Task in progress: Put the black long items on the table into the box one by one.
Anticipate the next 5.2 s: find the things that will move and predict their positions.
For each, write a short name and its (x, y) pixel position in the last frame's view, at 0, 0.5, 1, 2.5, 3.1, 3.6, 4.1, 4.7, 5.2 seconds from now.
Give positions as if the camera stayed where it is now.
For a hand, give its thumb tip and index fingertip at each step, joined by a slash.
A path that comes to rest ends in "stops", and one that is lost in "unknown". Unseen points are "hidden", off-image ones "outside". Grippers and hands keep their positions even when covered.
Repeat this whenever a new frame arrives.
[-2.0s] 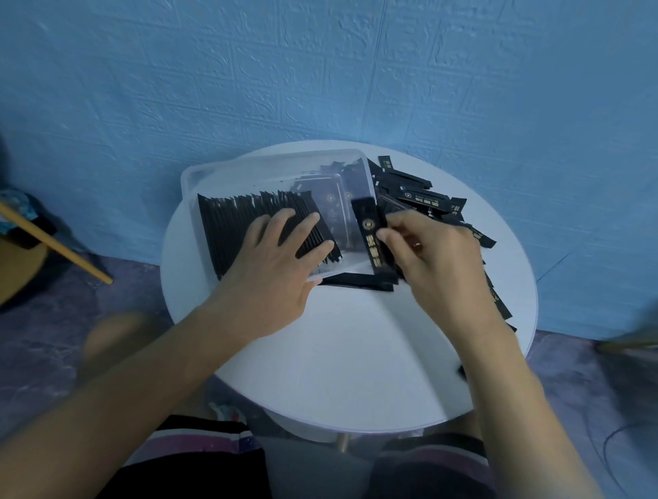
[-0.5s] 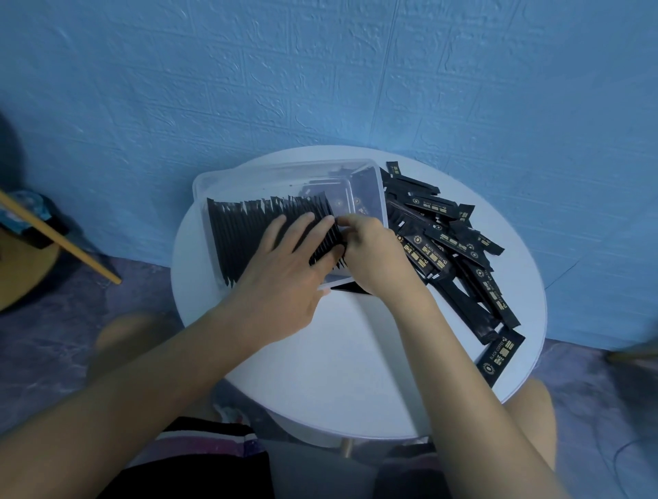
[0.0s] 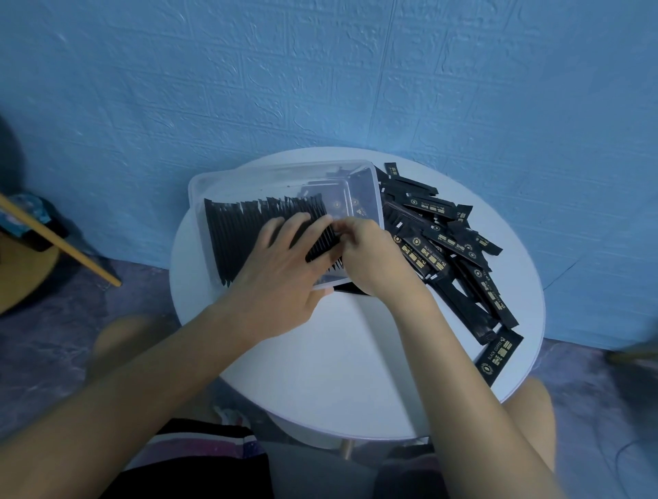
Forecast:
clear plastic box: (290, 227) (287, 225) (287, 225) (300, 234) stops
black sachet bunch: (499, 356) (499, 356) (499, 356) (455, 347) (459, 337) (427, 306) (417, 230) (345, 236) (339, 242)
left hand: (319, 283)/(331, 242) (323, 282)/(329, 245) (322, 285)/(328, 247) (331, 297)/(339, 262) (333, 294)/(340, 261) (333, 295)/(341, 259) stops
right hand: (350, 235)/(327, 229) (369, 233)/(349, 240) (422, 274)/(412, 271) (447, 345)/(433, 327) (434, 325)/(443, 328) (416, 292)/(428, 274) (412, 220)/(414, 225) (353, 228)/(364, 233) (368, 253)/(358, 262)

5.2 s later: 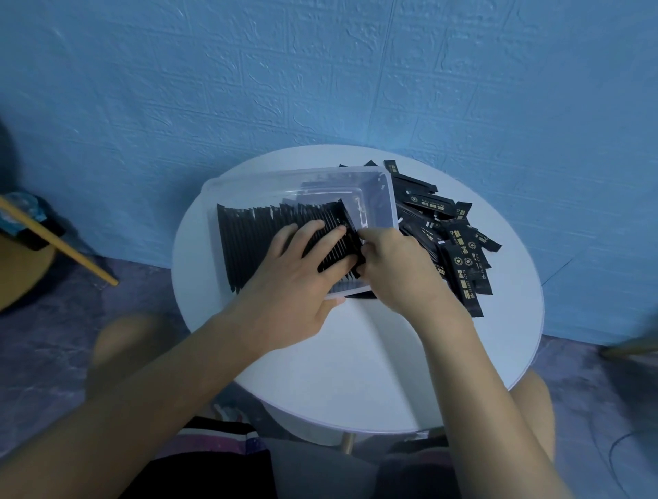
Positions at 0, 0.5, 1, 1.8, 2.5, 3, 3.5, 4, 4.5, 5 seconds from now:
black sachet bunch: hidden hidden hidden hidden (430, 289) (434, 288) (424, 273) (435, 207) (364, 229) (363, 229)
right hand: (371, 250)/(361, 259) (377, 247)/(358, 253) (370, 251)/(354, 258) (370, 255)/(349, 259) (431, 286)/(431, 274) (426, 273)/(428, 275) (416, 265)/(415, 255) (442, 200)/(448, 210) (369, 215)/(377, 218) (379, 234)/(368, 241)

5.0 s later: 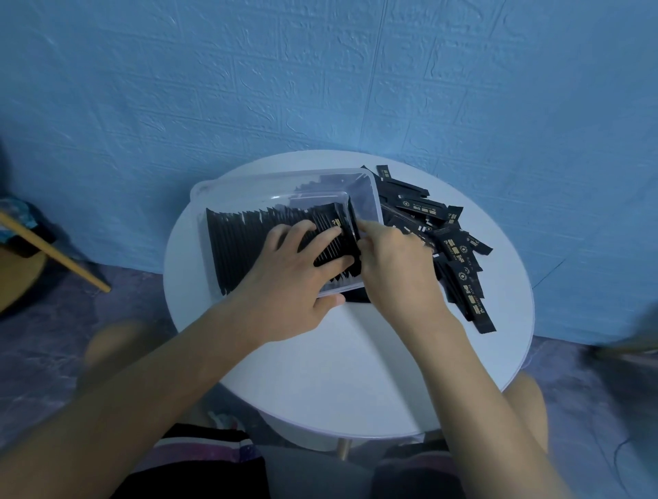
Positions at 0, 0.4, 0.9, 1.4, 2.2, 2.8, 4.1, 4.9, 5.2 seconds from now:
black sachet bunch: (471, 298) (471, 298) (471, 298) (458, 289) (388, 211) (358, 225) (355, 225) (350, 227) hidden
left hand: (337, 293)/(343, 259) (335, 294)/(342, 261) (335, 293)/(341, 259) (339, 293)/(344, 258) (337, 292)/(340, 259) (335, 292)/(341, 259) (335, 292)/(338, 263) (325, 288)/(324, 261) (317, 285)/(316, 267)
right hand: (370, 239)/(360, 246) (374, 253)/(364, 260) (383, 242)/(366, 242) (444, 292)/(460, 281) (395, 214)/(398, 210) (365, 226)/(373, 218) (360, 236)/(361, 212) (363, 235)/(345, 220) (362, 227)/(343, 204)

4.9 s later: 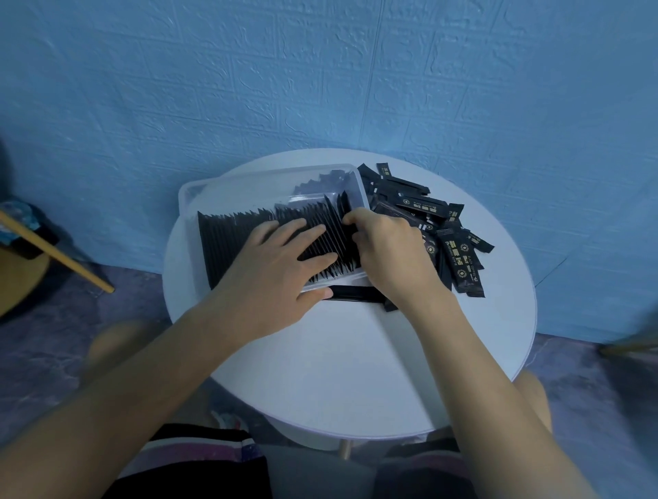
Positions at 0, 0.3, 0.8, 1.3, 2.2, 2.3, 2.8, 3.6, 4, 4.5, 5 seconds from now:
clear plastic box: (280, 231) (279, 235) (274, 235) (278, 239) (294, 251) (299, 252) (293, 255) (325, 270) (323, 271) (325, 271) (332, 274)
black sachet bunch: (357, 294) (357, 294) (357, 294) (387, 282) (396, 223) (370, 212) (290, 248) (255, 281) (255, 282) (247, 282) hidden
left hand: (324, 288)/(324, 260) (316, 284)/(315, 266) (313, 281)/(315, 273) (313, 286)/(310, 282) (333, 294)/(322, 297) (342, 294)/(332, 293) (231, 240)/(236, 227) (239, 261)/(250, 252) (238, 266)/(248, 273) (241, 275)/(253, 284) (243, 288)/(257, 283)
right hand: (362, 234)/(344, 219) (361, 226)/(342, 202) (366, 304)/(365, 282) (393, 294)/(396, 275) (416, 239)/(413, 242) (388, 227)/(386, 230) (304, 255)/(307, 251) (261, 274)/(262, 270) (268, 271)/(269, 276) (255, 269)/(265, 281) (258, 273)/(249, 253)

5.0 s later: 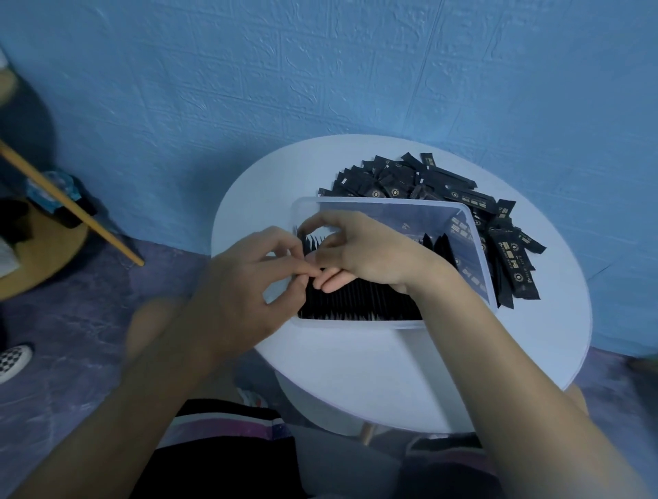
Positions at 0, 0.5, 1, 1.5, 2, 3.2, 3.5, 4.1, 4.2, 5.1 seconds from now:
clear plastic box: (389, 263) (390, 268) (366, 244) (365, 246) (368, 240) (369, 240) (382, 244) (385, 247) (385, 248) (371, 252)
black sachet bunch: hidden hidden hidden (472, 242) (472, 243) (496, 192) (349, 258) (313, 259) (313, 259) (297, 261)
left hand: (302, 271)/(313, 267) (297, 277)/(309, 294) (289, 262)/(295, 279) (284, 265)/(297, 274) (286, 257)/(300, 267) (289, 257)/(298, 270) (297, 264)/(307, 273) (307, 271)/(323, 267) (319, 275)/(325, 266) (300, 268)/(301, 276)
right hand: (312, 257)/(302, 237) (350, 245)/(332, 229) (455, 242)/(459, 216) (472, 250)/(468, 239) (458, 248)/(458, 226) (507, 165)/(498, 190) (350, 232)/(359, 235) (325, 240)/(317, 238) (323, 245)/(317, 233) (403, 236)/(388, 236)

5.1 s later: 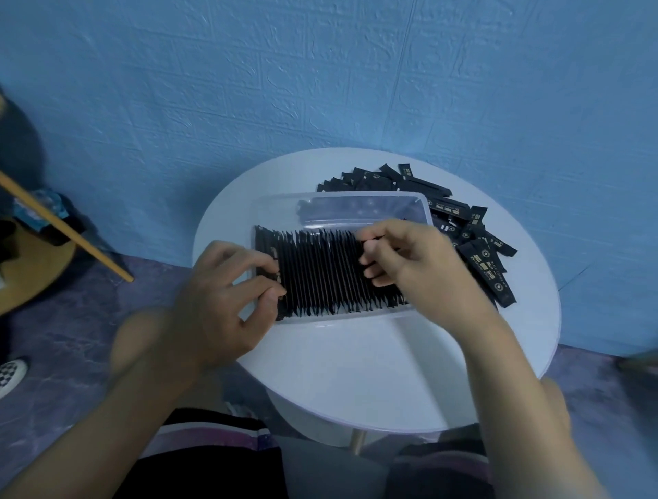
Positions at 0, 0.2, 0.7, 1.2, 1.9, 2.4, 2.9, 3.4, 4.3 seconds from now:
clear plastic box: (342, 259) (335, 266) (338, 267) (336, 284) (342, 269) (344, 268) (352, 272) stops
black sachet bunch: (270, 270) (266, 275) (268, 275) (270, 283) (278, 269) (280, 270) (287, 277) hidden hidden
black sachet bunch: hidden hidden hidden hidden (435, 234) (430, 231) (326, 253) (293, 270) (288, 277)
left hand: (272, 275)/(276, 284) (256, 269)/(269, 289) (259, 259)/(271, 284) (240, 252)/(263, 285) (257, 245)/(275, 275) (258, 246)/(275, 278) (274, 257)/(287, 282) (280, 268)/(287, 278) (286, 282)/(302, 288)
right hand: (372, 243)/(357, 243) (395, 237)/(383, 239) (414, 243)/(415, 233) (423, 269)/(405, 252) (428, 246)/(434, 225) (440, 221)/(434, 220) (333, 240)/(342, 253) (300, 264)/(301, 245) (284, 254)/(279, 252)

